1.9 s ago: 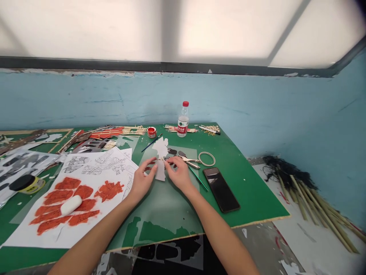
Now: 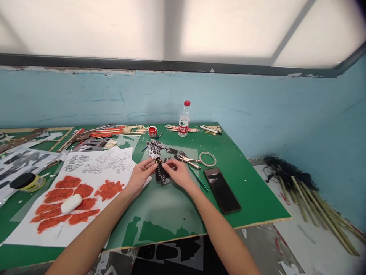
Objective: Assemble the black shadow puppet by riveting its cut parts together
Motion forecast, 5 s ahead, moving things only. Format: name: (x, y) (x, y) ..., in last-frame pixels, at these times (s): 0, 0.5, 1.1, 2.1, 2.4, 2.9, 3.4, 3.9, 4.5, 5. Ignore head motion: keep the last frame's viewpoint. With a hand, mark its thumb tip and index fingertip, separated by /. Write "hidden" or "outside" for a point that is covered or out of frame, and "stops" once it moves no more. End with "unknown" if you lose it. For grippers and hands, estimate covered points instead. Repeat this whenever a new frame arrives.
left hand: (158, 164)/(156, 158) (160, 167)/(158, 160) (162, 169)/(162, 164) (160, 166)/(160, 163) (163, 167)/(163, 172) (161, 167)/(159, 180) (161, 165)/(163, 166) (159, 165)/(155, 176) (157, 163)/(159, 170) (159, 164)/(162, 164)
right hand: (163, 164)/(163, 167) (169, 160)/(168, 163) (168, 161)/(166, 163) (163, 166)/(163, 167) (165, 162)/(164, 162) (164, 163)/(163, 163) stops

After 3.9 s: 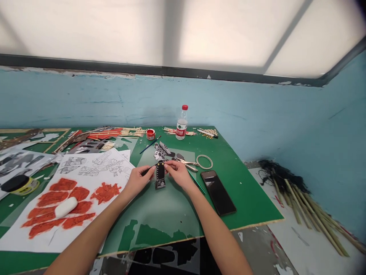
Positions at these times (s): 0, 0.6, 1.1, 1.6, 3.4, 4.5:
black shadow puppet body: (160, 166) (160, 165) (158, 167) (159, 168) (173, 190) (173, 190)
left hand: (156, 167)/(153, 179) (154, 165)/(156, 172) (156, 166)/(159, 166) (158, 167)/(161, 168) (155, 173)/(156, 171) (173, 163)/(171, 160)

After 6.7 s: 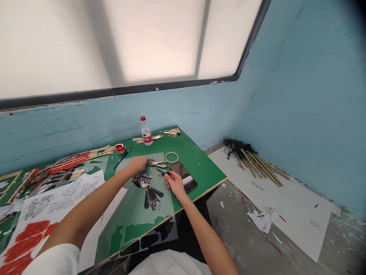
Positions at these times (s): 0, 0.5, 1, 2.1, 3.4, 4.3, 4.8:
small black puppet arm piece: (165, 174) (160, 182) (158, 188) (164, 197) (162, 188) stops
small black puppet arm piece: hidden (145, 179) (144, 187) hidden (143, 209) (138, 218) (128, 202)
left hand: (151, 166)/(149, 164) (150, 180)/(148, 187) (145, 187)/(140, 197) (142, 215)/(145, 205) (143, 212)/(136, 210) (138, 218)/(134, 208) (135, 188)/(132, 191)
right hand: (165, 173)/(166, 177) (161, 179)/(165, 183) (155, 188)/(160, 191) (163, 194)/(164, 195) (166, 192)/(161, 192) (168, 192)/(164, 191) (162, 167)/(160, 162)

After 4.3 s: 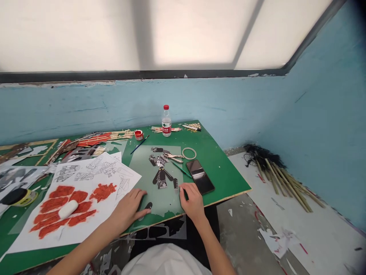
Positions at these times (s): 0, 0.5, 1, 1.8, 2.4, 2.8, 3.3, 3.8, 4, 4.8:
black shadow puppet body: (161, 170) (161, 170) (161, 174) (149, 157) (138, 157) stops
metal punch pliers: (173, 157) (172, 157) (172, 156) (170, 153) (167, 152) (161, 155) (151, 165) stops
small black puppet arm piece: (149, 206) (142, 189) stops
left hand: (149, 207)/(146, 196) (150, 177)/(146, 179) (163, 180)/(156, 176) (150, 166)/(151, 165) (139, 161)/(138, 162) (136, 157)/(134, 158) (138, 158)/(133, 158) (140, 159)/(136, 159) stops
right hand: (182, 190)/(178, 188) (178, 161)/(177, 156) (175, 161)/(178, 159) (156, 160)/(166, 159) (164, 150)/(159, 152) (161, 152)/(155, 165) (155, 162)/(156, 176) (154, 162)/(157, 176) (156, 163)/(158, 175) (158, 164)/(158, 178)

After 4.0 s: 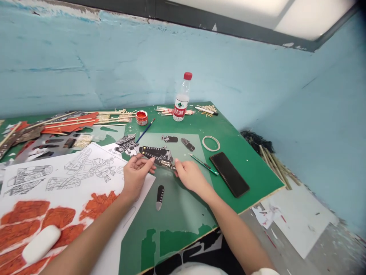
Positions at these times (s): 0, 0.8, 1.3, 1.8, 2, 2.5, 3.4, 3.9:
left hand: (155, 157)/(145, 156) (155, 158)/(146, 158) (155, 159)/(152, 165) stops

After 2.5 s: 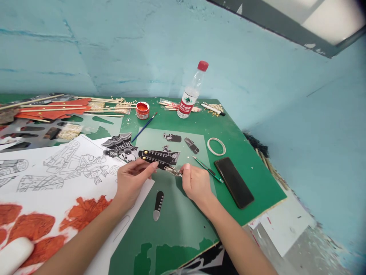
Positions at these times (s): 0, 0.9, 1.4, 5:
black shadow puppet body: (147, 154) (147, 154) (147, 154) (163, 159)
left hand: (157, 163)/(153, 168) (157, 163)/(154, 167) (157, 163)/(153, 167) (235, 183)/(239, 187)

